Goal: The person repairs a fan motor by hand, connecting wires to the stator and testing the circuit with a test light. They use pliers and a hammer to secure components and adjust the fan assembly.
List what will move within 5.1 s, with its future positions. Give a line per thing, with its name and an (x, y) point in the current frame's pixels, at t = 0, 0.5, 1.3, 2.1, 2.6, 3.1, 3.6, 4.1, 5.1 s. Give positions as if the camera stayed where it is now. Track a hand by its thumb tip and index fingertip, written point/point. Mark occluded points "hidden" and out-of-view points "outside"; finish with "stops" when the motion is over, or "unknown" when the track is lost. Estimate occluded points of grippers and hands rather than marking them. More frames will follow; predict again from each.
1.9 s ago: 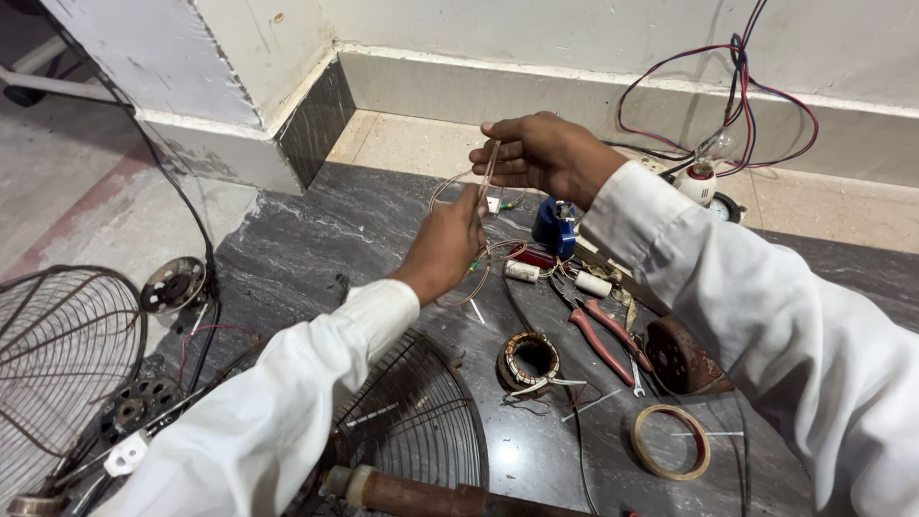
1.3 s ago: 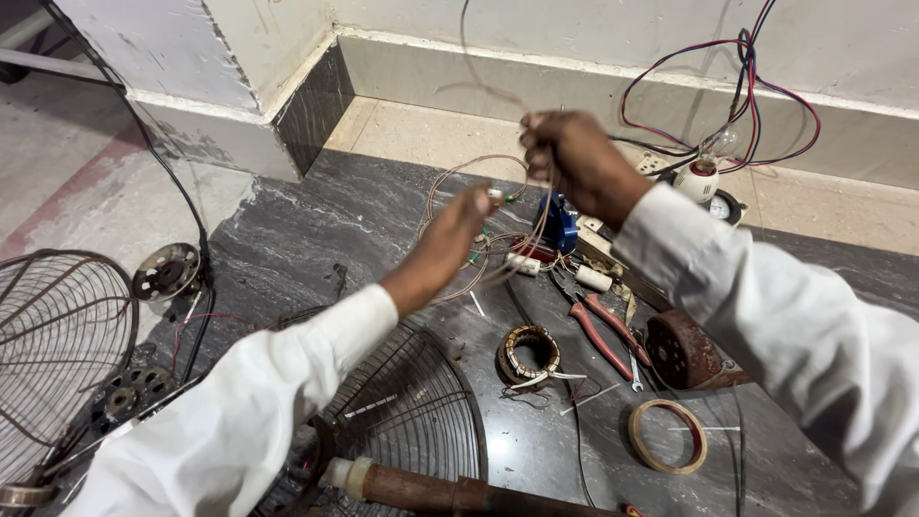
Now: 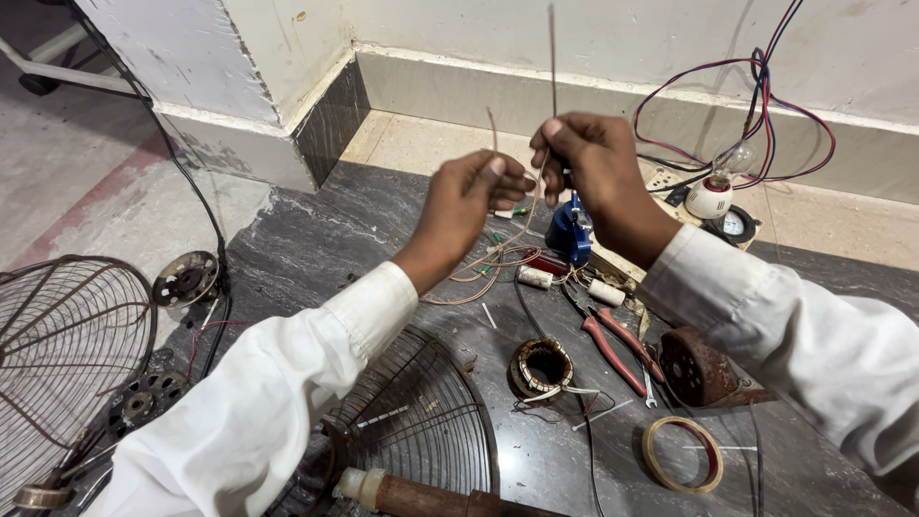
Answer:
copper-coloured test lead wire with white plug: (503, 247) (489, 262) (487, 257) (495, 256) (492, 260) (487, 260) (487, 259) (487, 256) (470, 258)
left hand: (505, 160)/(524, 174) (494, 150)/(515, 171) (468, 159)/(472, 181) (471, 167)/(479, 183) (471, 170)/(477, 186) (470, 176)/(472, 193) (469, 184)/(465, 201) (469, 176)/(476, 192) (428, 201)/(434, 214)
right hand: (548, 126)/(532, 151) (492, 181)/(488, 210) (602, 409)/(600, 402) (553, 411)/(534, 402) (539, 371)/(526, 358) (537, 360)/(545, 353) (580, 398)/(578, 391) (593, 344)/(594, 337) (547, 227)/(537, 209)

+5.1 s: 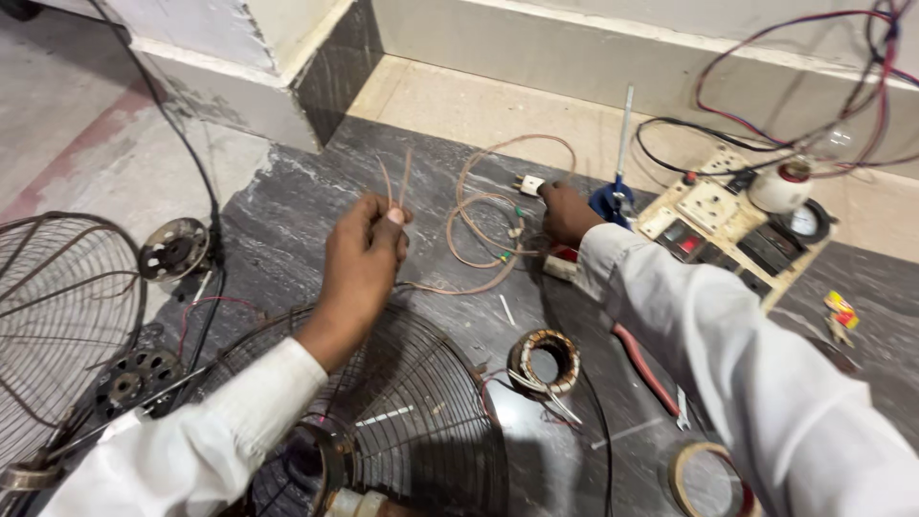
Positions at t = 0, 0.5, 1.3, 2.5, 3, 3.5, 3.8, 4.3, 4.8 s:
copper-coloured test lead wire with white plug: (457, 256) (460, 245) (471, 248) (505, 265) (507, 267) (506, 266) (509, 266) (552, 258) (568, 262)
left hand: (399, 205)/(407, 221) (398, 220)/(395, 246) (458, 188)/(455, 209) (511, 202)/(507, 212) (510, 208)/(507, 222) (511, 208)/(509, 216) (511, 205)/(510, 213) (547, 265)/(551, 282) (565, 292)/(567, 312)
right hand: (549, 215)/(541, 192) (527, 209)/(540, 181) (697, 76)/(708, 114) (751, 280)/(765, 287) (749, 275)/(771, 279) (738, 281)/(761, 282) (745, 285)/(768, 293) (691, 291)/(692, 291) (590, 297)/(570, 290)

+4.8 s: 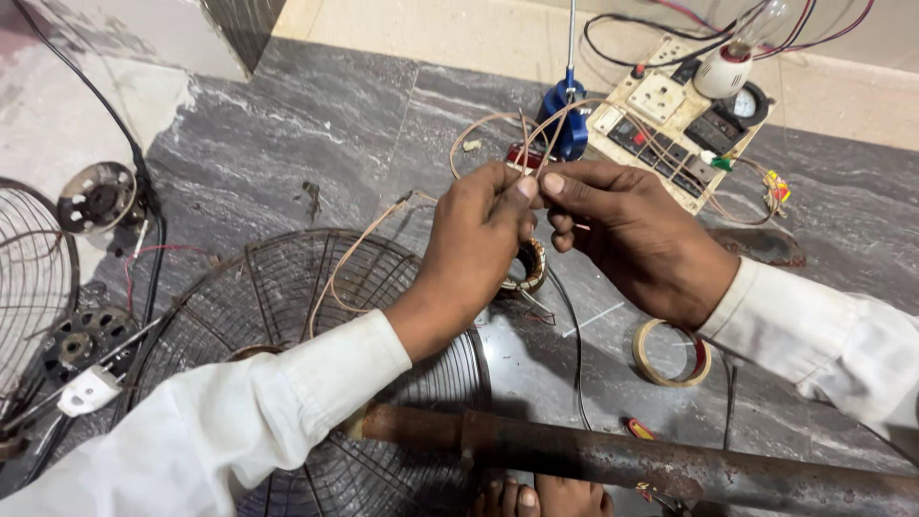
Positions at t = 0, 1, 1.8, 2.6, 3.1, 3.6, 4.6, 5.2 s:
copper-coloured test lead wire with white plug: (531, 151) (442, 221) (456, 219) stops
left hand: (531, 183)/(534, 205) (471, 313)/(472, 323) (446, 343)/(445, 349) (456, 333)/(452, 341) (465, 318)/(460, 331) (475, 311)/(463, 324) stops
right hand: (557, 183)/(536, 180) (587, 287)/(584, 299) (566, 321)/(572, 338) stops

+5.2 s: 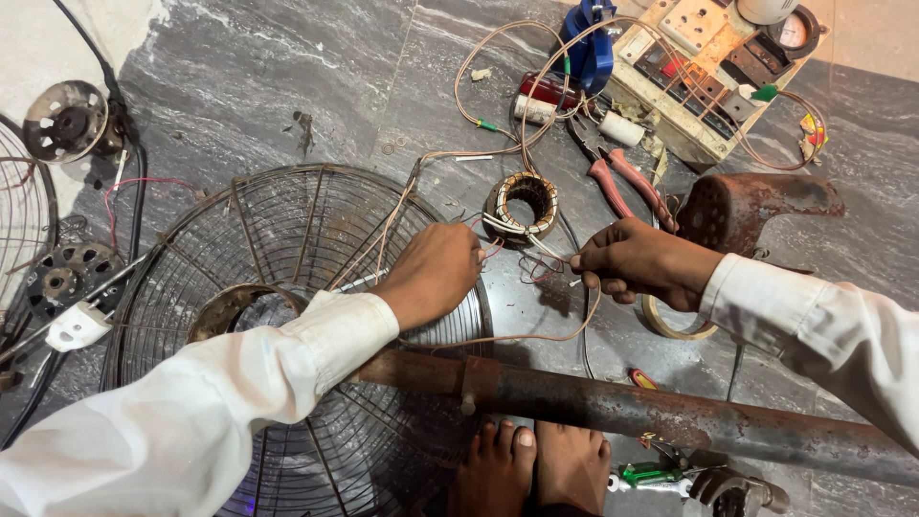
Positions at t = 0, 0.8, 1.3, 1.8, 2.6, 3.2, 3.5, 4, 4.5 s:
left hand: (483, 252)/(467, 270) (485, 250)/(469, 268) (457, 247)/(445, 262) (433, 250)/(416, 257) (454, 257)/(455, 251) (470, 276)/(457, 261) (470, 274)/(458, 259) (467, 278)/(458, 265) (470, 279)/(462, 266)
right hand: (576, 262)/(579, 276) (577, 262)/(578, 277) (609, 260)/(610, 275) (591, 278)/(594, 292) (580, 282)/(576, 292) (573, 281)/(566, 291) (573, 277)/(567, 287) stops

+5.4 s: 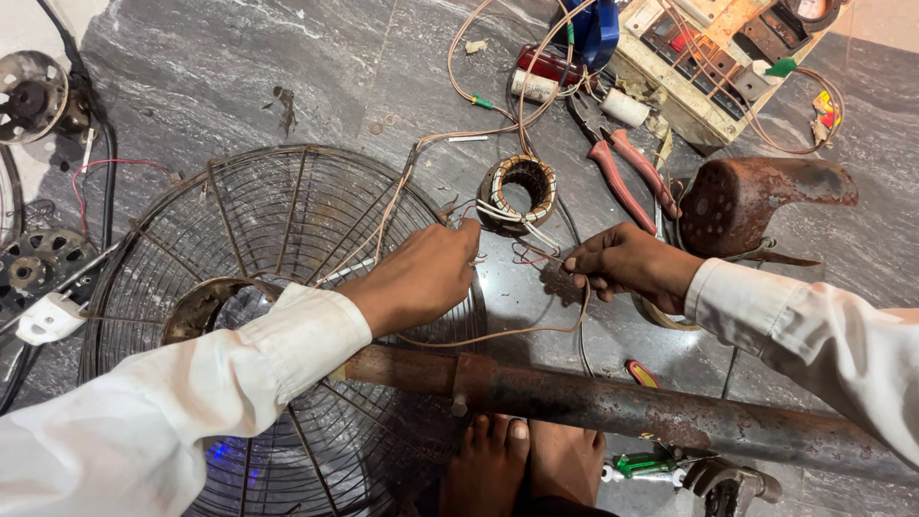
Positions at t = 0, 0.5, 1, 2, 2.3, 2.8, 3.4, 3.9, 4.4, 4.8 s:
copper-coloured test lead wire with white plug: (452, 135) (449, 135) (465, 160) (461, 145) (456, 140) stops
left hand: (460, 266)/(457, 258) (452, 255)/(449, 249) (418, 29)/(417, 20) (456, 222)/(447, 220) (456, 253)/(446, 249) (466, 257)/(454, 254) (468, 253)/(460, 252) (467, 251)/(461, 253) stops
right hand: (573, 263)/(570, 276) (586, 266)/(583, 280) (705, 11)/(674, 32) (607, 253)/(609, 266) (580, 260)/(590, 275) (579, 253)/(584, 268) (599, 237)/(605, 249) stops

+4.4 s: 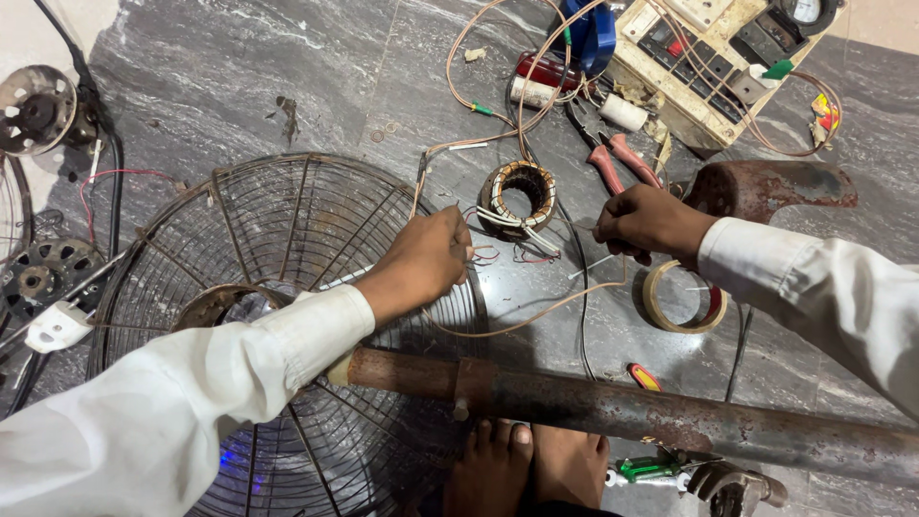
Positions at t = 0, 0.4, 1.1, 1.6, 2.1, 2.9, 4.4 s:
copper-coloured test lead wire with white plug: (457, 142) (457, 141) (460, 144) (460, 145) (461, 146) (464, 146) (421, 81)
left hand: (466, 247)/(463, 248) (465, 247)/(462, 249) (465, 273)/(457, 271) (467, 261)/(464, 258) (470, 274)/(468, 269) (471, 279)/(472, 273) outside
right hand: (603, 231)/(604, 244) (604, 231)/(604, 243) (597, 278)/(608, 292) (590, 272)/(599, 284) (604, 248)/(604, 262) (602, 240)/(604, 253) (638, 78)/(644, 68)

